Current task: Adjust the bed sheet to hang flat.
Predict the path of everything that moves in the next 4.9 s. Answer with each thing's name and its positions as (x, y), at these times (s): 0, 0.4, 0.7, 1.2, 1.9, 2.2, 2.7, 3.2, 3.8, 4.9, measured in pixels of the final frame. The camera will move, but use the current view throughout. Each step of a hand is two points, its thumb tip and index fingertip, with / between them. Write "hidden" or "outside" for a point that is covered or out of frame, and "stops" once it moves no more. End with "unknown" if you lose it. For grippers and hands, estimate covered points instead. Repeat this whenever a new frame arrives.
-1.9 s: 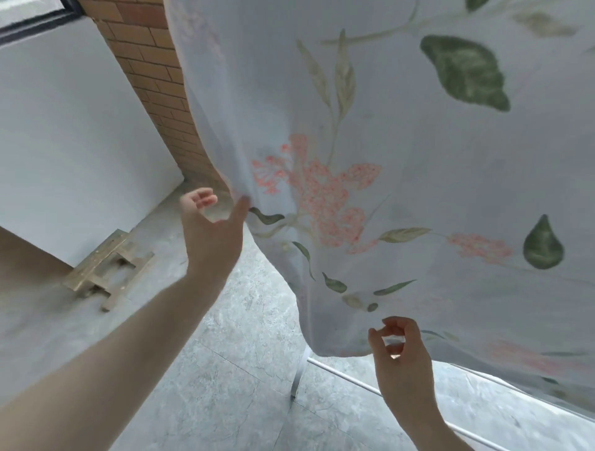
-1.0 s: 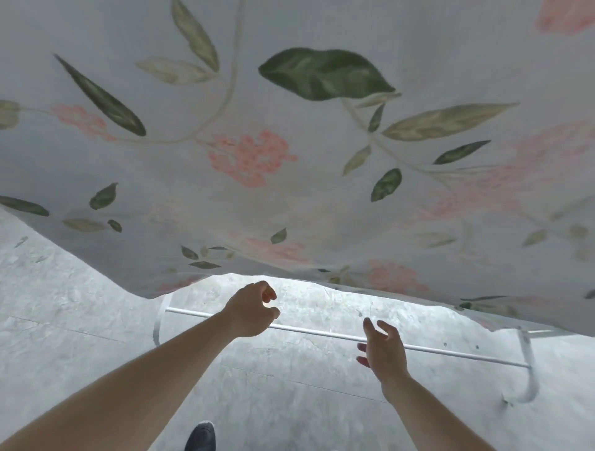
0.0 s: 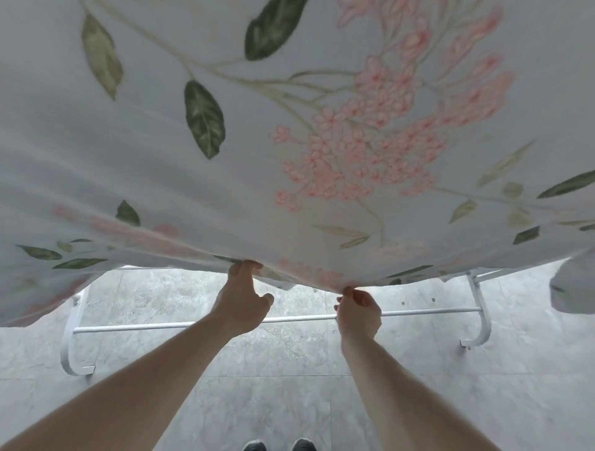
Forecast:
floral bed sheet: (288, 135) (331, 119) (384, 107) (384, 107) (570, 83) (579, 91) outside outside outside outside
left hand: (268, 295)/(260, 266) (288, 309)/(289, 288) (373, 311)/(372, 279) (514, 275)/(516, 243) (556, 277)/(573, 246) (567, 277)/(587, 239) outside outside outside outside
right hand: (350, 288)/(340, 293) (386, 314)/(391, 308) (456, 331)/(465, 316) outside (590, 247)/(590, 259) (568, 264)/(572, 279) outside outside outside outside

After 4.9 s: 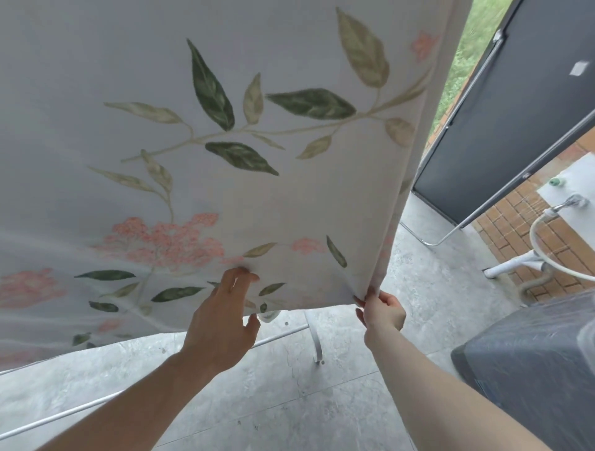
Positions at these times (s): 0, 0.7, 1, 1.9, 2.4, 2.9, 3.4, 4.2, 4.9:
floral bed sheet: (205, 158) outside hidden hidden hidden hidden hidden hidden hidden
left hand: (255, 314)/(256, 279) (148, 350)/(149, 295) outside unknown
right hand: (370, 288)/(369, 294) (305, 308)/(326, 260) (236, 281)/(256, 160) unknown

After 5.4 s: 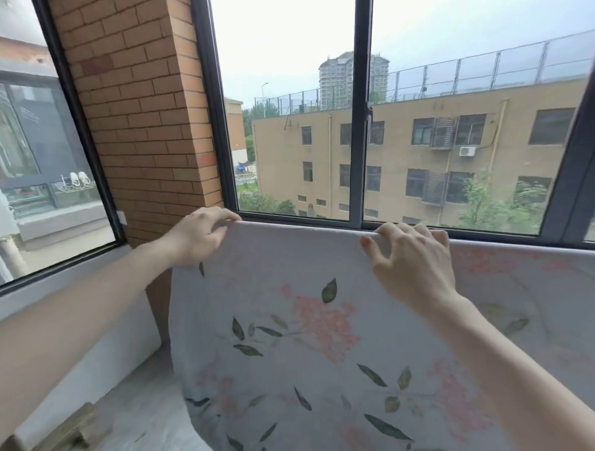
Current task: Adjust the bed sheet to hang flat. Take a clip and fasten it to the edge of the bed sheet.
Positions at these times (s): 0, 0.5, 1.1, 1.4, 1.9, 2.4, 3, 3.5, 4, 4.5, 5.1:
floral bed sheet: (381, 344) (359, 377) (356, 379) (366, 389) (387, 400) hidden hidden hidden hidden hidden hidden
left hand: (226, 227)/(243, 222) (187, 230)/(187, 232) (206, 204)/(206, 209) (232, 220)/(221, 242) (308, 266)/(307, 228) outside/(549, 422) unknown
right hand: (366, 237)/(376, 241) (373, 228)/(388, 247) (370, 230)/(388, 257) (367, 238)/(386, 246) (381, 292)/(394, 239) outside unknown

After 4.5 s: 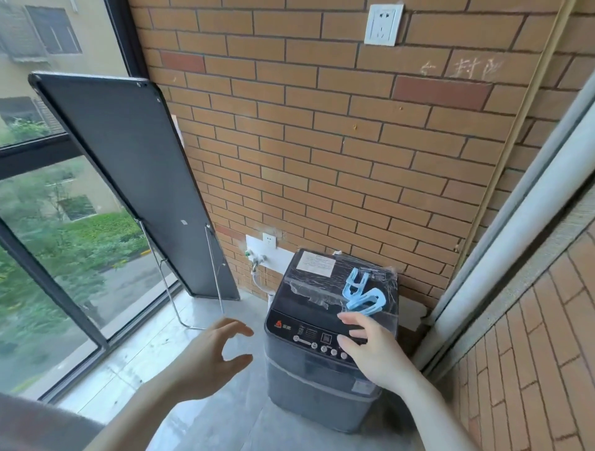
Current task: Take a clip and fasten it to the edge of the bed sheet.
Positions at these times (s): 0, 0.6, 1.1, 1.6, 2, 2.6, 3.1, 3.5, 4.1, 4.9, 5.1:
large light blue clip: (366, 302) (366, 302) (366, 302) (337, 291) (316, 293) (287, 302) (260, 309) (195, 332) outside outside outside
large light blue clip: (354, 285) (354, 285) (354, 285) (354, 285) (354, 285) (353, 285) (315, 286) (253, 292) (21, 311) outside outside
left hand: (252, 354)/(255, 336) (292, 306)/(294, 295) (310, 290)/(309, 282) (338, 286)/(322, 268) (329, 289)/(314, 271) (302, 294)/(283, 281) (275, 294)/(253, 288) (210, 309)/(180, 311) outside outside outside
right hand: (339, 334)/(337, 314) (362, 298)/(368, 284) (375, 295)/(382, 290) (347, 282)/(344, 280) (342, 274)/(336, 263) (349, 279)/(358, 293) (321, 281)/(323, 276) (261, 294)/(258, 287) (22, 307)/(16, 268) outside outside

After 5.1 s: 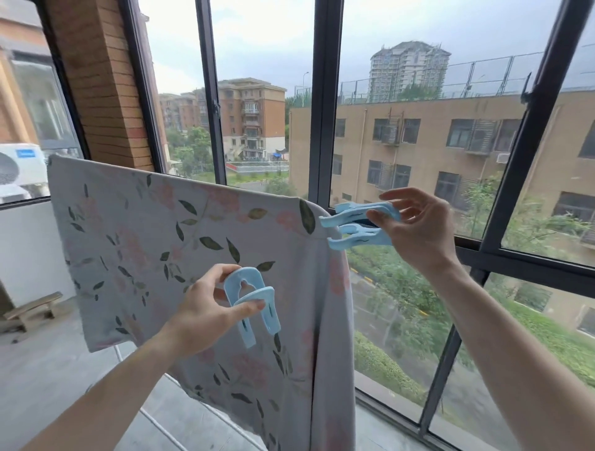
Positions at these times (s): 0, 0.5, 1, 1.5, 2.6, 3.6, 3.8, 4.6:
floral bed sheet: (195, 274) (195, 274) (195, 274) (195, 274) (195, 274) (195, 274) (195, 274) (57, 192)
large light blue clip: (251, 301) (240, 286) (239, 277) (121, 273) (17, 204) outside outside (3, 148)
large light blue clip: (360, 225) (339, 226) (343, 228) (315, 223) hidden hidden hidden hidden
left hand: (264, 300)/(246, 273) (250, 285)/(236, 259) (247, 275)/(237, 252) (123, 277)/(123, 250) (17, 209)/(9, 194) outside outside outside
right hand: (368, 214)/(380, 198) (341, 207)/(347, 198) (338, 219)/(342, 187) (184, 262)/(182, 240) (68, 203)/(64, 188) (18, 183)/(13, 170) (21, 176)/(17, 164) (49, 156)/(60, 154)

